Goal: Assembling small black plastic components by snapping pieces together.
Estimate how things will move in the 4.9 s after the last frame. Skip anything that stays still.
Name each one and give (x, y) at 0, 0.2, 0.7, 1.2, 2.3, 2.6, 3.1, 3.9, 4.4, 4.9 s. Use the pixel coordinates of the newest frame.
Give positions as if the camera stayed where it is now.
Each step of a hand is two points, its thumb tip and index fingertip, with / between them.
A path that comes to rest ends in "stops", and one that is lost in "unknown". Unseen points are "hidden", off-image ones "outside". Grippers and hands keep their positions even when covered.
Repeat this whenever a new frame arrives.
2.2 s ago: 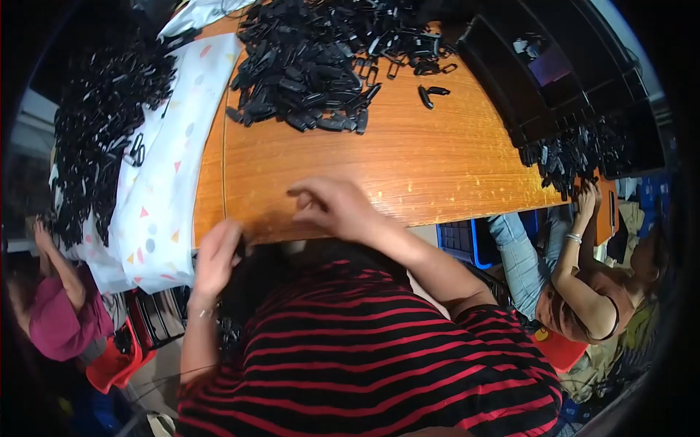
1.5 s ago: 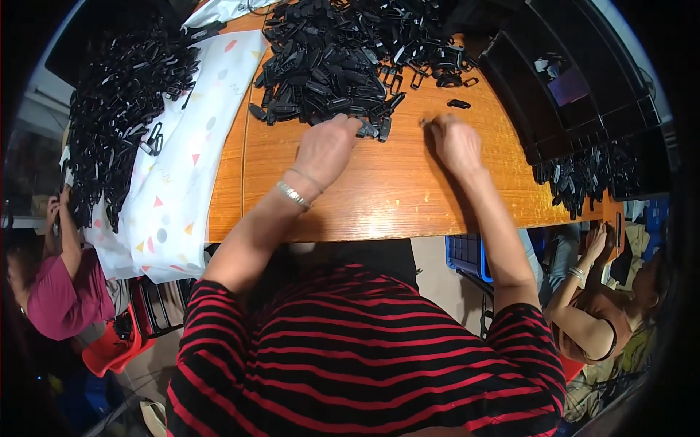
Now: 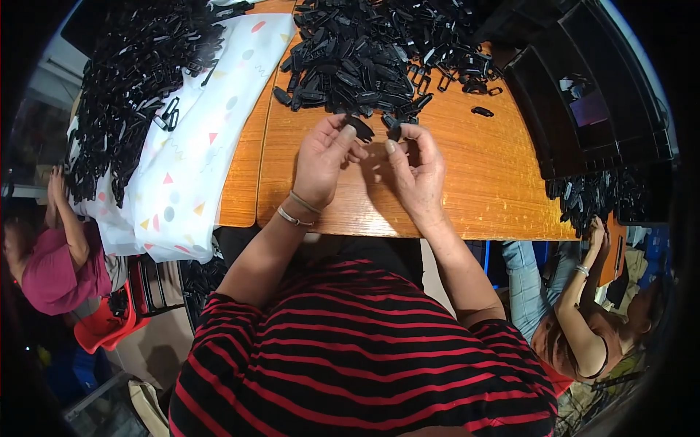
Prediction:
black plastic buckle frame: (394, 131) (380, 133) (377, 157) (384, 166) (355, 142) (361, 150) (348, 149) hidden hidden hidden
black plastic buckle cover: (359, 128) (365, 131) (362, 146) (378, 163) (352, 141) (360, 148) (347, 148) hidden hidden hidden
black plastic buckle cover: hidden hidden hidden hidden (379, 134) (384, 135) (373, 138) (371, 153) (302, 203) hidden
black plastic buckle frame: hidden hidden hidden hidden (429, 121) (395, 132) (393, 139) (380, 155) (302, 203) hidden
left hand: (354, 130)/(357, 119) (360, 135)/(363, 121) (360, 155)/(365, 140) (375, 149)/(384, 157) (379, 142)/(376, 129) (382, 145)/(384, 134) (369, 143)/(373, 132) (365, 148)/(373, 138) (302, 176)/(311, 192) (245, 264)/(239, 262)
right hand: (388, 143)/(393, 132) (382, 143)/(386, 127) (371, 160)/(373, 144) (364, 172)/(377, 150) (436, 123)/(437, 106) (395, 129)/(387, 117) (389, 151)/(392, 128) (366, 160)/(378, 140) (329, 198)/(335, 172) (457, 142)/(461, 134)

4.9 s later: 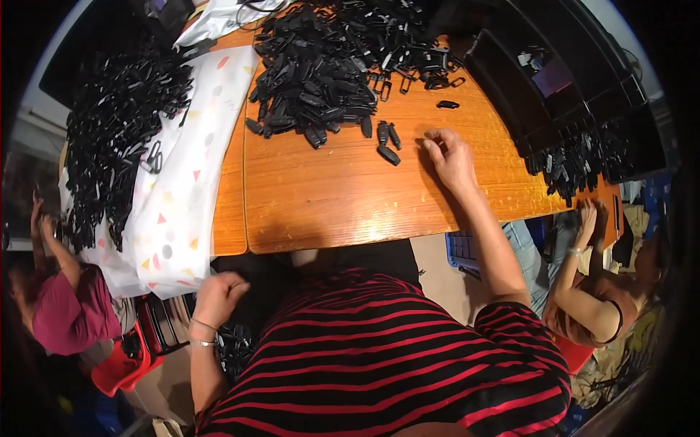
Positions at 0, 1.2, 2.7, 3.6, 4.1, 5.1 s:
black plastic buckle frame: (447, 105) (408, 140) (344, 173) hidden hidden hidden
black plastic buckle cover: (388, 155) (370, 157) (343, 172) hidden hidden hidden
black plastic buckle frame: (394, 137) (394, 137) (394, 137) (394, 137) (392, 137) (339, 141)
black plastic buckle cover: hidden hidden hidden (312, 138) (313, 142) (328, 150)
left hand: (245, 290)/(239, 288) (364, 162)/(359, 155) (338, 159)/(347, 160) (308, 141)/(309, 131) (309, 149)/(307, 136) (330, 159)/(326, 139)
right hand: (428, 139)/(431, 130) (406, 148)/(416, 142) (338, 180)/(344, 155) (409, 126)/(410, 118) (406, 145)/(398, 131) (347, 146)/(349, 132)

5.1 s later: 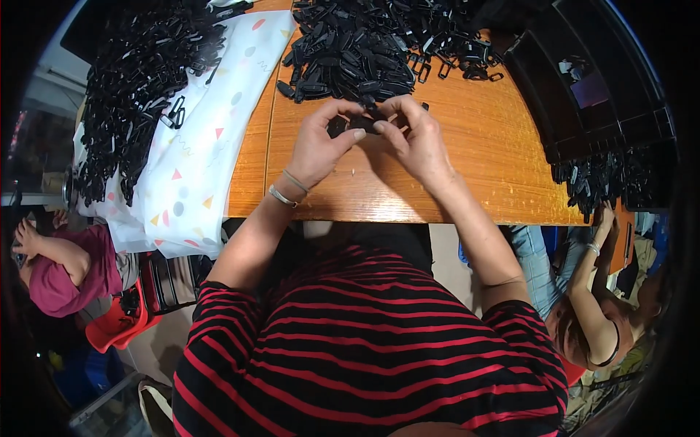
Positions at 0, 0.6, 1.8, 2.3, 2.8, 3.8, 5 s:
black plastic buckle cover: (424, 107) (424, 107) (424, 107) (421, 109) (386, 120) (381, 127) (382, 127)
black plastic buckle frame: (377, 114) (372, 115) (273, 193) hidden hidden hidden hidden
black plastic buckle cover: (361, 123) (361, 115) (273, 193) hidden hidden hidden hidden
black plastic buckle frame: hidden hidden hidden hidden hidden (418, 113) (394, 135)
left hand: (362, 132)/(360, 112) (353, 120)/(353, 105) (270, 169)/(281, 188) (246, 231)/(246, 229) (381, 132)/(386, 127) (376, 131)/(379, 127) (382, 139)/(386, 121)
right hand: (381, 121)/(385, 108) (372, 128)/(375, 109) (323, 183)/(328, 155) (415, 116)/(428, 105) (390, 131)/(386, 127) (434, 114)/(431, 102) (397, 147)/(404, 138)

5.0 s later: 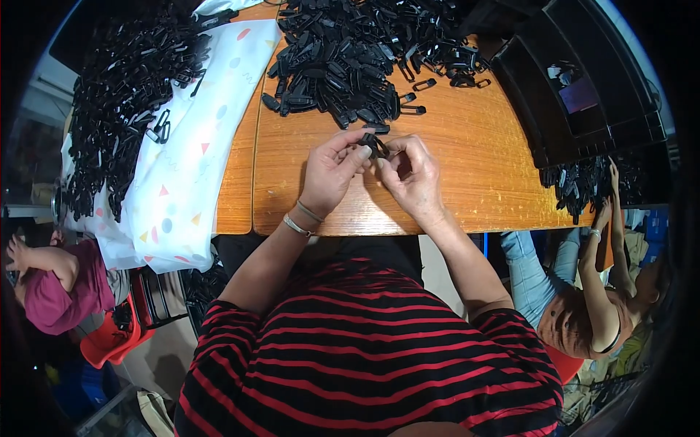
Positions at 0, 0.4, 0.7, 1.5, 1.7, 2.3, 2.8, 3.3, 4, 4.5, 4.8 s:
black plastic buckle cover: (377, 128) (377, 128) (377, 128) (377, 130) (375, 126) (376, 133) (366, 150) (360, 173) (342, 138) hidden hidden
black plastic buckle frame: (407, 97) (407, 97) (407, 97) (398, 104) (398, 112) (389, 135) (375, 154) (360, 173) (343, 137) hidden hidden
black plastic buckle frame: (412, 109) (412, 109) (412, 109) (412, 109) (412, 109) (412, 109) (412, 109) (412, 109) (412, 109) (417, 111) (392, 125)
black plastic buckle cover: hidden hidden hidden hidden hidden hidden hidden hidden (365, 129) (352, 136) (363, 133)
left hand: (368, 152)/(372, 133) (372, 162)/(373, 141) (367, 158)/(377, 163) (375, 137)/(373, 127) (372, 134)/(369, 123) (367, 135)/(371, 126) (368, 156)/(373, 146) (356, 150)/(363, 165) (365, 131)/(367, 116) (352, 130)/(359, 125) (362, 135)/(366, 124)
right hand: (384, 159)/(390, 150) (375, 169)/(385, 153) (358, 180)/(374, 148) (390, 109)/(403, 104) (396, 119)/(410, 115) (384, 145)/(391, 133) (369, 166)/(382, 145) (353, 181)/(362, 160) (378, 134)/(381, 127) (421, 116)/(422, 104) (401, 125)/(397, 116)

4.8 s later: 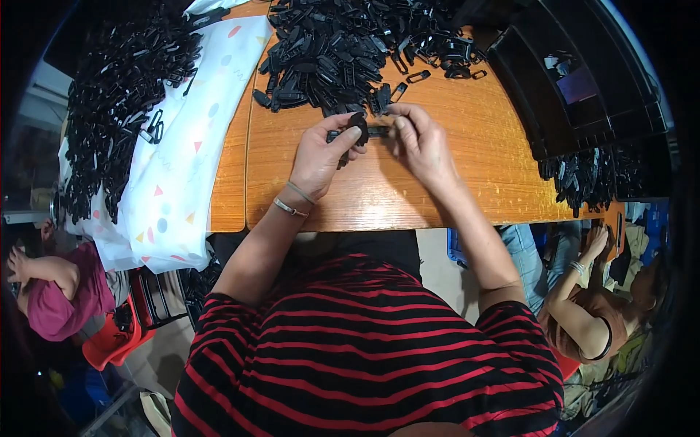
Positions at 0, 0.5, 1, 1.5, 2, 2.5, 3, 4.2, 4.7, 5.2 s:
black plastic buckle frame: (385, 118) (378, 129) (367, 136) (332, 186) hidden hidden hidden hidden hidden hidden
black plastic buckle cover: (358, 127) (359, 127) (358, 133) (335, 181) hidden hidden hidden hidden hidden hidden
black plastic buckle cover: (378, 131) (378, 131) (378, 131) (378, 131) (378, 131) (349, 151) (356, 148) (359, 154) (359, 139) (339, 136)
black plastic buckle frame: hidden hidden hidden hidden hidden hidden hidden hidden (376, 133) (359, 135)
left hand: (357, 128)/(360, 118) (355, 132)/(357, 117) (354, 142)/(356, 124) (322, 166)/(336, 166) (217, 271)/(218, 273) (312, 195)/(315, 180) (350, 147)/(353, 141) (351, 154)/(355, 147) (349, 138)/(356, 130) (336, 137)/(340, 123)
right hand: (397, 118)/(392, 109) (375, 139)/(378, 121) (369, 148)/(370, 133) (322, 193)/(331, 158) (340, 172)/(341, 154) (356, 159)/(360, 146) (392, 105)/(396, 96) (411, 92)/(407, 82) (385, 135)/(377, 125) (368, 138)/(361, 149)

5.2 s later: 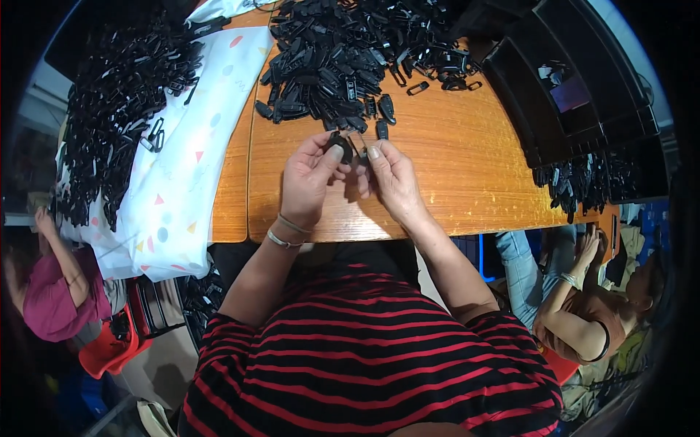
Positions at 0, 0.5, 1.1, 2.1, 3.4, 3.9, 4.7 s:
black plastic buckle cover: (340, 147) (346, 142) (350, 144) (355, 167) (329, 154) (324, 154) hidden
black plastic buckle frame: (359, 146) (367, 154) (365, 144) (352, 168) (330, 154) (325, 154) hidden
black plastic buckle cover: (386, 107) (386, 107) (386, 107) (386, 107) (349, 140) (350, 139) (326, 191)
black plastic buckle frame: hidden hidden hidden hidden (363, 145) (363, 139) (329, 191)
left hand: (337, 148)/(340, 135) (343, 143)/(348, 132) (345, 149)/(350, 129) (350, 144)/(364, 159) (352, 149)/(349, 130) (347, 147)/(348, 129) (313, 169)/(329, 184)
right hand: (369, 149)/(361, 160) (365, 159)/(367, 142) (366, 154)/(369, 142) (372, 156)/(376, 140) (365, 153)/(365, 137) (362, 153)/(365, 136) (316, 199)/(321, 167)

